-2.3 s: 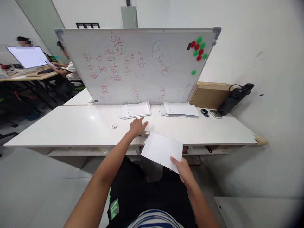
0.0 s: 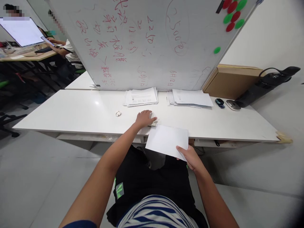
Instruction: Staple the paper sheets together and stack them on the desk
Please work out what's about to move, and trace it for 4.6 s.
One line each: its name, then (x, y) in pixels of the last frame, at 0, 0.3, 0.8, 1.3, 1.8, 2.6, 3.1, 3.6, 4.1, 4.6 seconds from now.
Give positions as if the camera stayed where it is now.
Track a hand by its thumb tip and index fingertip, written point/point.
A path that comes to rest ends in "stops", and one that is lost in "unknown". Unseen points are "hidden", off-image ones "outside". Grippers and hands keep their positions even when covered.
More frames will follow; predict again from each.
white paper sheets: (168, 141) (168, 141) (168, 142) (172, 142) (180, 142) (178, 141) (168, 105) (142, 96) stops
right hand: (176, 146)/(176, 145) (176, 147)/(177, 146) (177, 146)/(177, 145) (180, 147)/(181, 145) (190, 148)/(190, 148) (187, 147)/(187, 146) (175, 112)/(178, 111) (150, 98)/(151, 96) (166, 99)/(168, 90) (187, 108)/(189, 100)

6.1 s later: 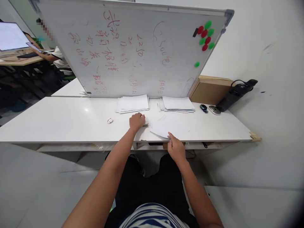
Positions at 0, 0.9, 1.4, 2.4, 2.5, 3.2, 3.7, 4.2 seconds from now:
bundle of white paper sheets: (170, 127) (168, 130) (170, 131) (168, 151) (167, 153) (175, 166) (172, 169) (177, 164)
left hand: (143, 115)/(143, 117) (146, 121)/(144, 123) (162, 148)/(160, 137) (154, 154)/(154, 153) (154, 155)/(154, 154) (161, 169)/(164, 166) (161, 163)/(162, 159) (142, 128)/(142, 122)
right hand: (172, 142)/(168, 133) (169, 144)/(165, 139) (172, 144)/(173, 133) (181, 152)/(190, 145) (182, 155)/(183, 149) (187, 161)/(184, 156) (181, 167)/(177, 163) (185, 165)/(182, 161)

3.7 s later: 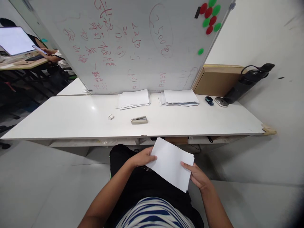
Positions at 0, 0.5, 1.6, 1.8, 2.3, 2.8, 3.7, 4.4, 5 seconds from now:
bundle of white paper sheets: (171, 163) (177, 158) (172, 127) (165, 120) stops
left hand: (160, 157)/(161, 154) (141, 123)/(142, 117) (159, 122)/(156, 126) (154, 117)/(152, 119) (151, 113)/(150, 122) (151, 113)/(150, 122) (152, 115)/(150, 121) stops
right hand: (182, 161)/(178, 158) (186, 159)/(183, 156) (186, 128)/(189, 122) (179, 110)/(186, 103) (167, 101)/(168, 103) (168, 102)/(169, 103) (170, 101)/(170, 102) (174, 101)/(174, 97) (173, 100)/(172, 101)

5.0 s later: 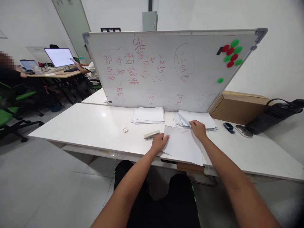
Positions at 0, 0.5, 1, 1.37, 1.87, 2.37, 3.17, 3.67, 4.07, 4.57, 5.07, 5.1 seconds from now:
bundle of white paper sheets: (182, 145) (175, 143) (182, 144) (183, 143) (181, 140) (215, 174) (183, 144) (181, 147) (182, 149) (177, 144) stops
white paper sheet: (196, 120) (178, 141) (183, 144) (184, 144) (181, 140) hidden hidden hidden hidden hidden hidden hidden
left hand: (168, 135)/(165, 141) (168, 134)/(165, 141) (166, 132)/(165, 140) (168, 133)/(166, 140) (169, 138)/(168, 138) (175, 165)/(179, 164) (165, 148)/(161, 145) (169, 148)/(156, 131) (172, 148)/(170, 141) (165, 142)/(165, 141) (166, 144)/(168, 144) (166, 143)/(167, 144)
right hand: (190, 122)/(189, 123) (183, 143)/(183, 144) (170, 152)/(167, 149) (163, 155)/(165, 146) (186, 155)/(198, 148) (229, 158)/(229, 148) (195, 153)/(197, 148) (199, 153)/(199, 147) (192, 154)/(191, 152) (184, 151)/(181, 149) (186, 153)/(182, 152) (185, 153)/(182, 152)

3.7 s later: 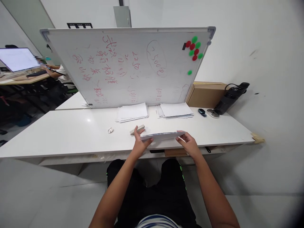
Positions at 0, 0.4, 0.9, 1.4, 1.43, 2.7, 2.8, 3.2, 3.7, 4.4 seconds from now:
bundle of white paper sheets: (162, 136) (163, 137) (159, 134) (160, 136) (160, 136) (163, 135) (168, 130) (164, 134) stops
left hand: (152, 138)/(139, 126) (154, 138)/(153, 132) (148, 134)/(150, 134) (150, 135)/(152, 136) (150, 135)/(152, 135) (154, 138)/(154, 133) (154, 137)/(152, 128) (141, 128)/(141, 126) (135, 126)/(140, 127) (136, 127)/(141, 128)
right hand: (178, 138)/(178, 132) (172, 140)/(172, 138) (166, 138)/(164, 138) (168, 140)/(166, 140) (167, 140)/(166, 141) (171, 139)/(170, 139) (173, 137)/(173, 136) stops

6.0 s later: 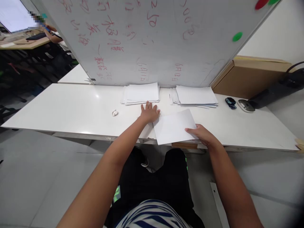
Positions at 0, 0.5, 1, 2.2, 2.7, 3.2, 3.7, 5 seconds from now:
bundle of white paper sheets: (175, 127) (175, 126) (174, 127) (175, 128) (177, 123) (184, 120) (184, 120) (138, 84)
left hand: (160, 110)/(156, 106) (160, 110)/(157, 105) (162, 110)/(157, 107) (153, 101)/(157, 106) (152, 99)/(156, 107) (153, 100)/(156, 107) (153, 101)/(156, 107) (153, 106)/(154, 111)
right hand: (185, 129)/(185, 128) (185, 129)/(185, 128) (185, 129)/(185, 128) (185, 129)/(185, 127) (187, 126)/(186, 125) (193, 126)/(193, 124) (192, 126)/(193, 125) (150, 88)/(153, 86)

